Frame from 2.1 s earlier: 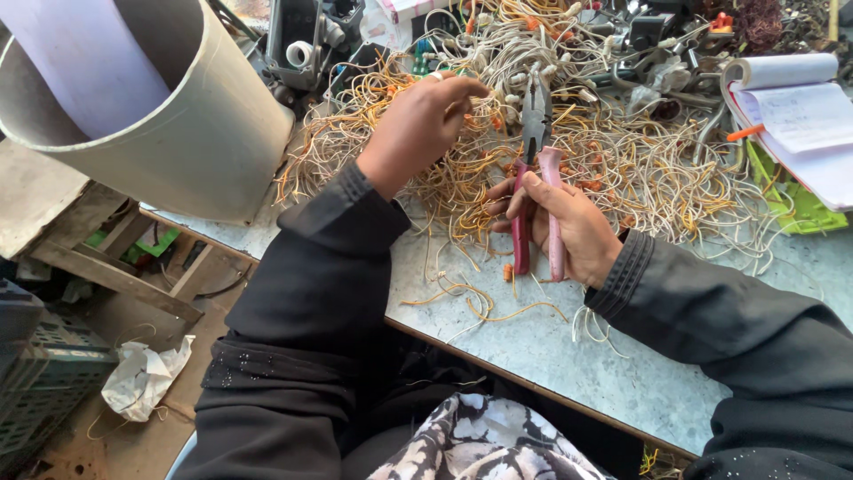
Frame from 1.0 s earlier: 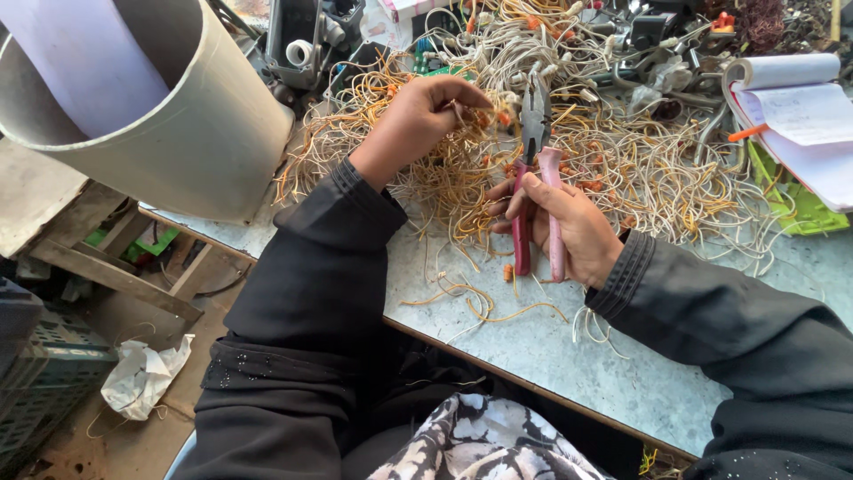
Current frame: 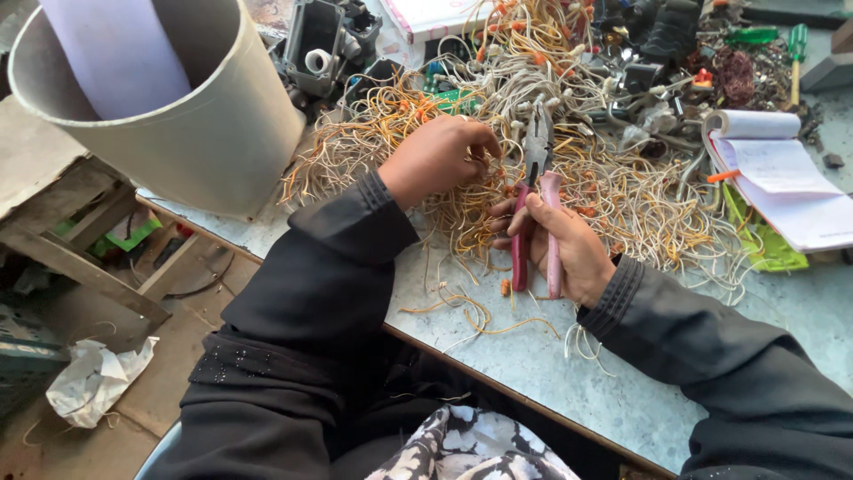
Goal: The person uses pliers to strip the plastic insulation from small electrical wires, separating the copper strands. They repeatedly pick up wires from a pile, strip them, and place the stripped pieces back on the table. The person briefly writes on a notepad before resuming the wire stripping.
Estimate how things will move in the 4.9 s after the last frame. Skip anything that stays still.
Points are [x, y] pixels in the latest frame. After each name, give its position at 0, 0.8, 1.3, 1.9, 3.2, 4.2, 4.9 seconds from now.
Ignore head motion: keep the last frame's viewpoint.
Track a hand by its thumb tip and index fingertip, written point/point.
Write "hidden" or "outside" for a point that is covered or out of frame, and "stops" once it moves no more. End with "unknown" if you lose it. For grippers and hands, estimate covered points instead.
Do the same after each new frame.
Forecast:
pliers with red and pink handles: [537, 189] [537, 190] [537, 189] [534, 190] [524, 203] [523, 201] [531, 192]
short yellow wire with orange tip: hidden hidden hidden [490, 132] [496, 122] [507, 112] [514, 140]
left hand: [482, 169]/[496, 151] [480, 177]/[492, 162] [485, 128]/[483, 124] [489, 118]/[471, 116] [484, 130]/[488, 122] [501, 117]/[505, 100] [511, 137]/[515, 124]
right hand: [535, 199]/[520, 228] [538, 198]/[520, 226] [537, 197]/[521, 227] [534, 198]/[518, 229] [527, 238]/[495, 237] [555, 219]/[482, 201] [567, 200]/[493, 185]

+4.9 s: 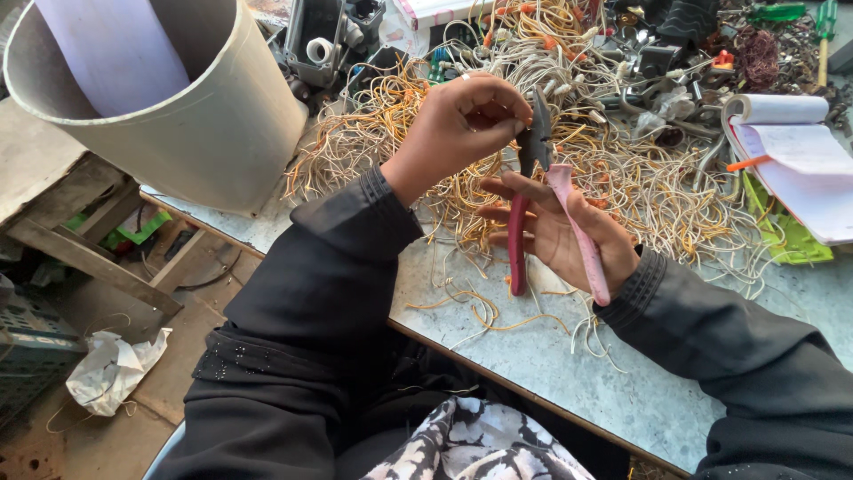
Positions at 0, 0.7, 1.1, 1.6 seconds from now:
short yellow wire with orange tip: [522, 129] [526, 116] [529, 108] [530, 120]
right hand: [577, 193]/[500, 177] [541, 213]/[492, 190] [537, 228]/[500, 189] [544, 236]/[510, 197]

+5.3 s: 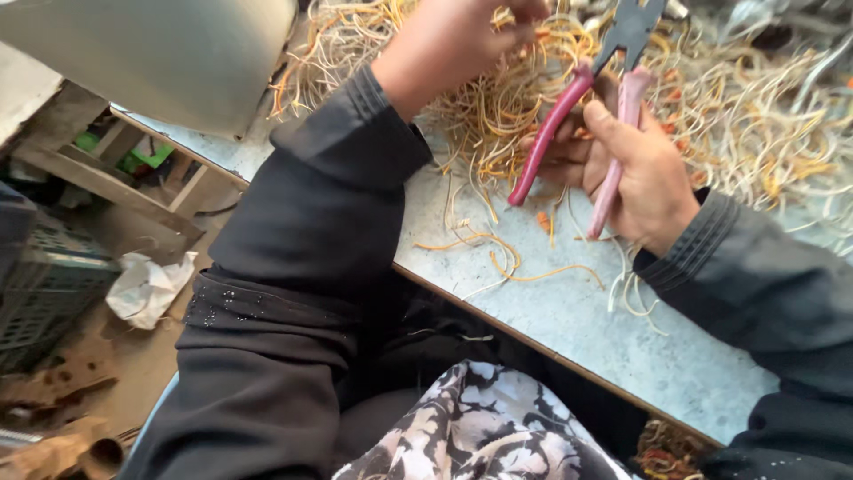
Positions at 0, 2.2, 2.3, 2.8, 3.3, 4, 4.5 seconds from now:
pliers with red and pink handles: [609, 83] [569, 98] [573, 95] [575, 94] [578, 94] [594, 99] [595, 97]
right hand: [593, 104]/[571, 95] [575, 125]/[536, 86] [577, 122]/[539, 81] [571, 126]/[543, 71] [574, 129]/[542, 75] [574, 138]/[542, 113] [578, 121]/[540, 94]

